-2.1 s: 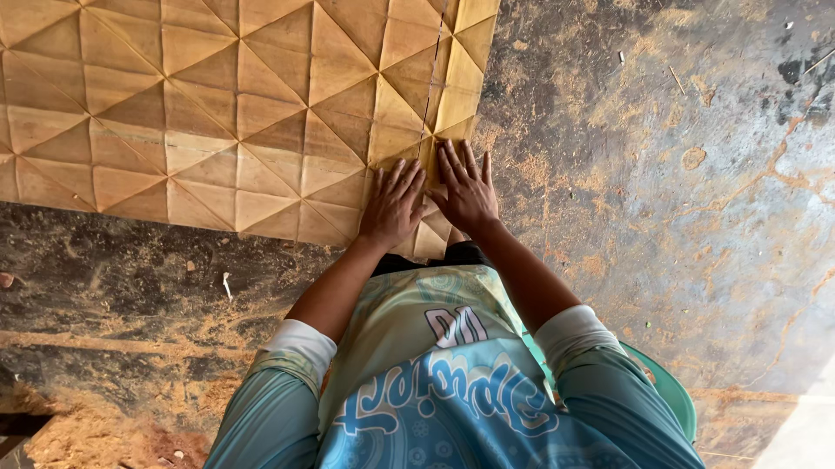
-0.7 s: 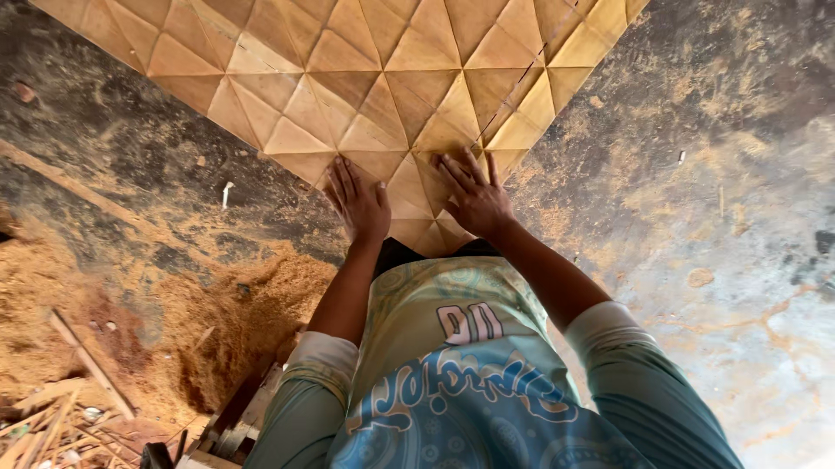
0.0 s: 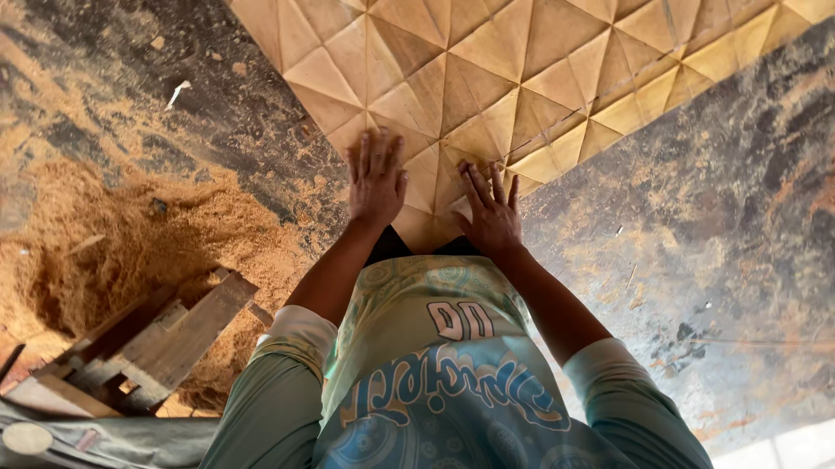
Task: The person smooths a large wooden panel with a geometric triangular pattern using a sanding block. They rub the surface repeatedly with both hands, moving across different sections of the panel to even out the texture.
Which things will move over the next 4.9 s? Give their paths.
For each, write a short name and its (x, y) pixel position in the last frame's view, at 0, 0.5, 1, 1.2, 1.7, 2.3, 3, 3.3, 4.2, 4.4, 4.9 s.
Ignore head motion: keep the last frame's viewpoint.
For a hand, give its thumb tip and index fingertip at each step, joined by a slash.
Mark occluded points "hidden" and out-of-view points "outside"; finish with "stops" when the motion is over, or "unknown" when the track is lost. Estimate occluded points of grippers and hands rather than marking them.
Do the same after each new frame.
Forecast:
small folded brown sandpaper block: (466, 169) (448, 141) (444, 134) (454, 154) (444, 138) (456, 160) (492, 179) (443, 204) (385, 192) (388, 192) (452, 180)
left hand: (406, 167)/(397, 128) (430, 194)/(408, 155) (430, 195)/(410, 159) (426, 194)/(409, 157) (434, 206)/(423, 169) (438, 213)/(421, 176) (446, 226)/(436, 190) (448, 213)/(453, 211) (386, 195)/(384, 204) (390, 196)/(388, 208) (452, 187)/(451, 184)
right hand: (450, 211)/(462, 163) (438, 194)/(454, 149) (434, 194)/(451, 146) (437, 197)/(451, 150) (438, 194)/(452, 149) (440, 197)/(453, 153) (497, 187)/(495, 177) (452, 225)/(448, 214) (437, 214)/(441, 166) (432, 213)/(436, 169) (462, 176)/(448, 167)

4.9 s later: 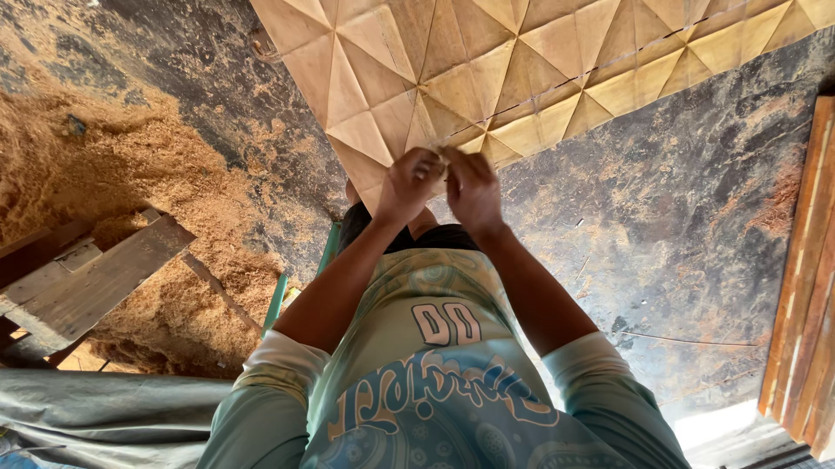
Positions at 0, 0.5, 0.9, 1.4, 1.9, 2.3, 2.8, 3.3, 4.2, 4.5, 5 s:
small folded brown sandpaper block: (441, 159) (483, 155) (460, 151) (448, 145) (449, 145) (437, 133) (431, 126) (444, 142) (442, 139) (446, 148) (428, 123)
left hand: (440, 166)/(439, 162) (386, 178)/(360, 144) (397, 164)/(356, 142) (389, 155)/(350, 137) stops
right hand: (453, 156)/(440, 144) (487, 157)/(485, 143) (462, 166)/(458, 149) (450, 154)/(441, 137) (449, 155)/(443, 140) (447, 148)/(437, 135) (447, 150)/(435, 135) (441, 147)/(434, 132) (446, 155)/(441, 140) (445, 155)/(436, 141) (441, 148)/(433, 133)

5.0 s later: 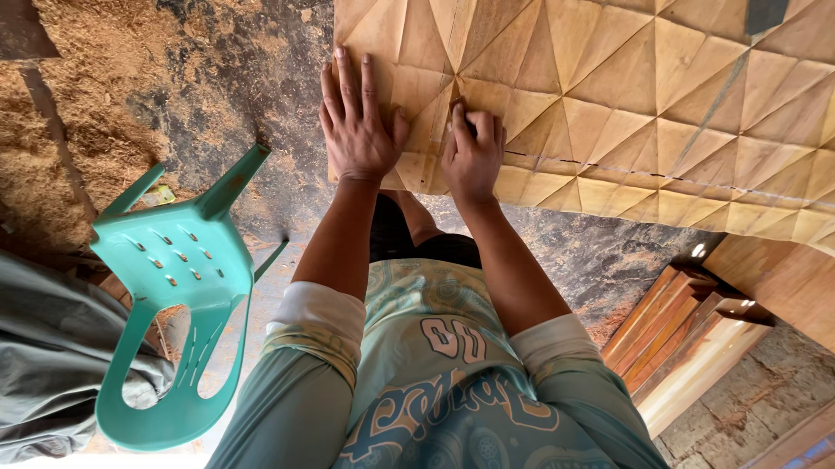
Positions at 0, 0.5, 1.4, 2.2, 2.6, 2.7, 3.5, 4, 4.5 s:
small folded brown sandpaper block: (458, 107) (455, 130) (466, 120) (500, 197) (502, 160) (510, 164) (456, 129) (482, 133) (481, 123)
left hand: (394, 108)/(361, 58) (395, 109)/(363, 58) (395, 106)/(363, 56) (393, 106)/(362, 56) (401, 108)/(370, 54) (404, 110)/(372, 57) (406, 82)/(373, 42) (411, 76)/(378, 32) (410, 76)/(378, 31)
right hand: (454, 139)/(457, 120) (453, 141)/(454, 119) (462, 144)/(464, 126) (516, 191)/(508, 184) (500, 164)/(500, 161) (504, 161)/(508, 154) (451, 133)/(467, 125) (471, 136)/(483, 127) (479, 125)/(488, 120)

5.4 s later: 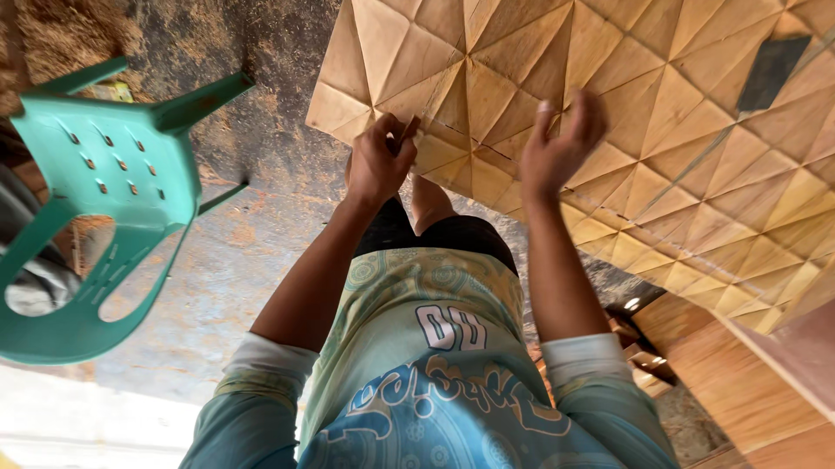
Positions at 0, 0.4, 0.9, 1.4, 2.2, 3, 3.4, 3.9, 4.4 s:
small folded brown sandpaper block: (408, 132) (431, 131) (439, 114) (427, 116) (430, 130) (429, 107) (447, 80) (436, 111) hidden
left hand: (405, 143)/(399, 145) (424, 130)/(417, 121) (440, 120)/(437, 119) (436, 118)/(423, 117) (445, 110)/(433, 110) (430, 170)/(429, 115) (460, 163)/(444, 98) (450, 171)/(444, 104) (453, 168)/(449, 96)
right hand: (548, 100)/(576, 86) (564, 107)/(605, 91) (555, 110)/(597, 92) (559, 102)/(604, 84) (559, 102)/(604, 83) (559, 103)/(606, 78) stops

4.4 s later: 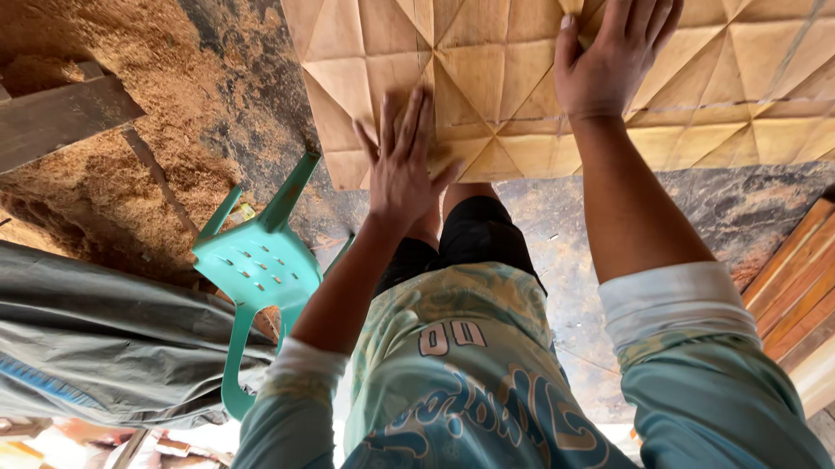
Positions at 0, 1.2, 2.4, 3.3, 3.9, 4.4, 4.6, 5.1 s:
left hand: (462, 166)/(422, 99) (433, 137)/(424, 99) (461, 127)/(427, 70) (456, 139)/(432, 73) (465, 137)/(423, 79) (467, 136)/(423, 82) (465, 153)/(427, 99) (472, 119)/(426, 67)
right hand: (573, 32)/outside (572, 23)/outside (572, 23)/outside (573, 20)/outside stops

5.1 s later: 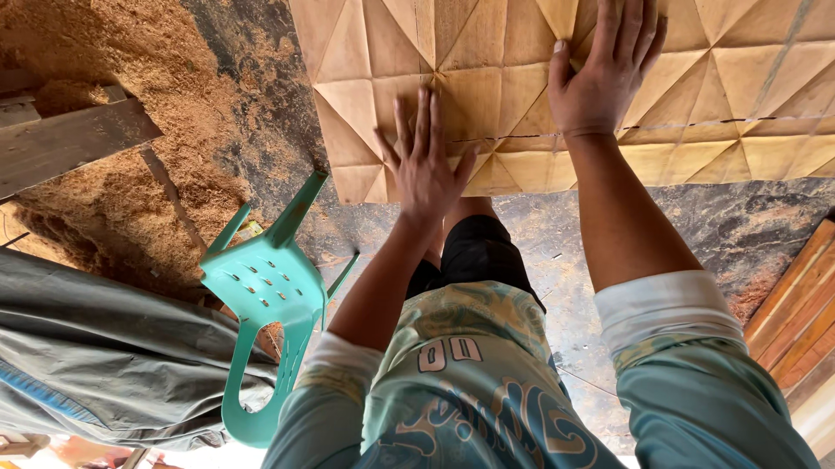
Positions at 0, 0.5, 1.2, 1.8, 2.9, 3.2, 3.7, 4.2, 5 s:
left hand: (473, 150)/(429, 102) (471, 157)/(438, 99) (467, 156)/(436, 102) (458, 175)/(426, 127) (433, 176)/(417, 116) (457, 189)/(430, 127) (485, 162)/(431, 113) (475, 142)/(430, 90) (470, 149)/(433, 99)
right hand: (568, 54)/outside (567, 44)/outside (573, 44)/outside (572, 45)/outside (570, 49)/outside (574, 44)/outside (575, 47)/outside (575, 41)/outside (575, 32)/outside

